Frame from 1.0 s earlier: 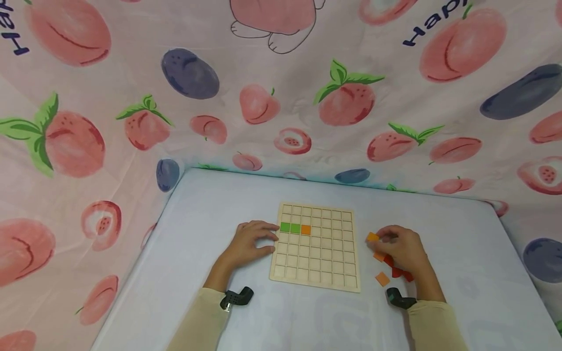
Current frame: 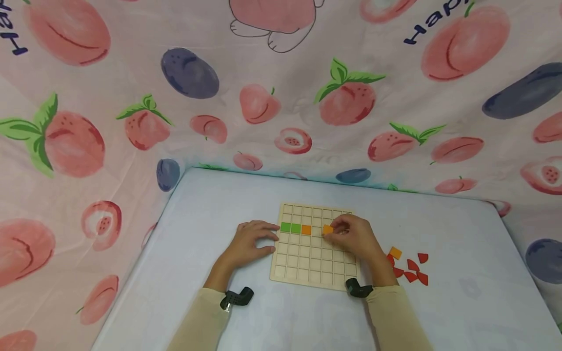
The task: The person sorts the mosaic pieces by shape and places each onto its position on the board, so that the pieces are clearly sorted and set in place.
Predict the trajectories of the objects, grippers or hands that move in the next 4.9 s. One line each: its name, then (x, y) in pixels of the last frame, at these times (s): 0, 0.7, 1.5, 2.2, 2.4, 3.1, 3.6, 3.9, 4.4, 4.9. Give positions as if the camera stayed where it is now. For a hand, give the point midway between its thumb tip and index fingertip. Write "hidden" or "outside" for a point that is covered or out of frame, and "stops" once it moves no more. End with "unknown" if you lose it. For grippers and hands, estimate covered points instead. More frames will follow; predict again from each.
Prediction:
orange square tile: (328, 230) (319, 231) stops
right hand: (329, 232) (320, 232) (318, 231) (323, 231) (328, 232) (374, 235) (390, 245) (397, 249) (401, 255) (399, 255)

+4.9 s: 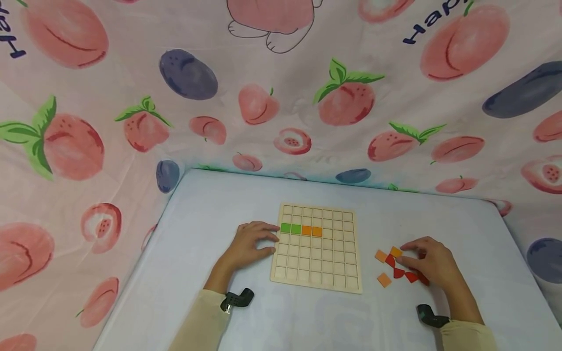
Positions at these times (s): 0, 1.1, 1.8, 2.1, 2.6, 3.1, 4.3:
orange square tile: (396, 253) (395, 250) (382, 247) (376, 245) (363, 240) (348, 236) (328, 232)
right hand: (400, 255) (398, 254) (385, 248) (380, 247) (367, 242) (352, 238) (332, 234)

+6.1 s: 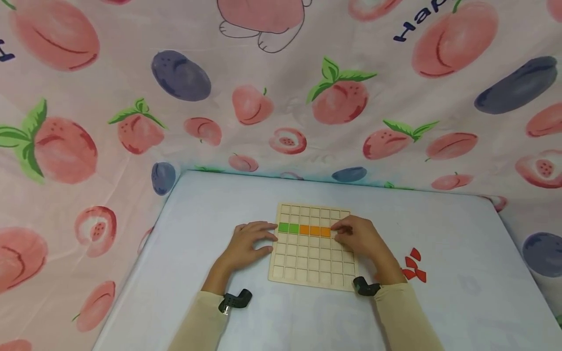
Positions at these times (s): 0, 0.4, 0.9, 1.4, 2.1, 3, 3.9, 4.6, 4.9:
pale orange square tile: (378, 255) (378, 255) (378, 255) (379, 255) (379, 254) (378, 254) (369, 246) (353, 238) (348, 235)
right hand: (336, 232) (358, 230) (379, 241) (382, 252) (380, 257) (381, 257) (373, 247) (356, 240) (350, 238)

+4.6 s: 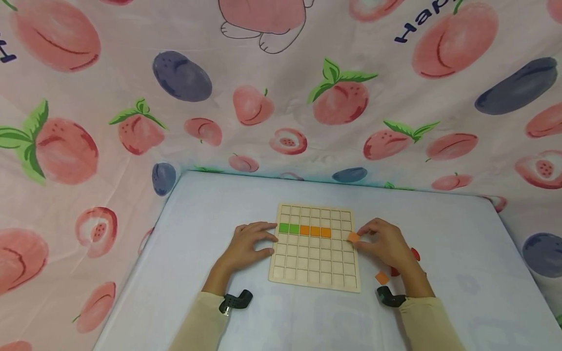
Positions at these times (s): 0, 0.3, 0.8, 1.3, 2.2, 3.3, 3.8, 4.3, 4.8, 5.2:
pale orange square tile: (354, 238) (348, 236) (341, 234) (338, 232) stops
right hand: (356, 240) (351, 238) (344, 235) (341, 233) (340, 233) (340, 234) (340, 232) (341, 232) (349, 232) (369, 250)

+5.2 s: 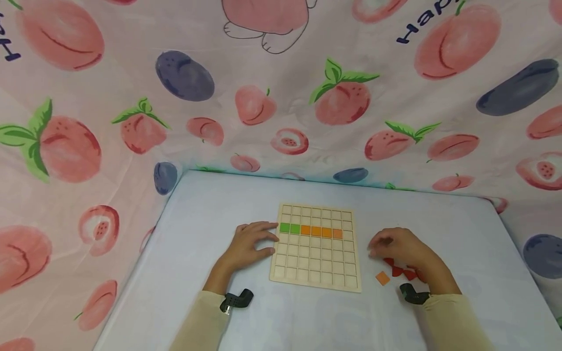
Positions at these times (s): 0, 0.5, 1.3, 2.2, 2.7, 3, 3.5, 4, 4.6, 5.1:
pale orange square tile: (383, 278) (382, 278) (372, 245) (372, 243) (369, 241) (360, 235) (349, 233) stops
right hand: (369, 251) (379, 272) (376, 244) (376, 243) (374, 238) (366, 233) (355, 231) (352, 232) stops

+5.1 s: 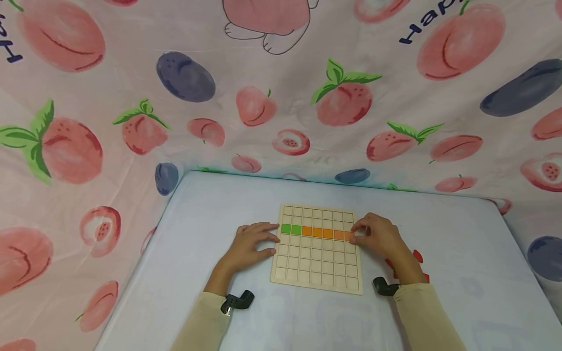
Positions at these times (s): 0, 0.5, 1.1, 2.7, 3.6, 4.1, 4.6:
red quarter-circle tile: (418, 256) (418, 256) (418, 256) (417, 254) (376, 241) (338, 234) (312, 231)
right hand: (352, 235) (353, 236) (354, 237) (416, 256) (374, 243) (337, 235) (312, 229)

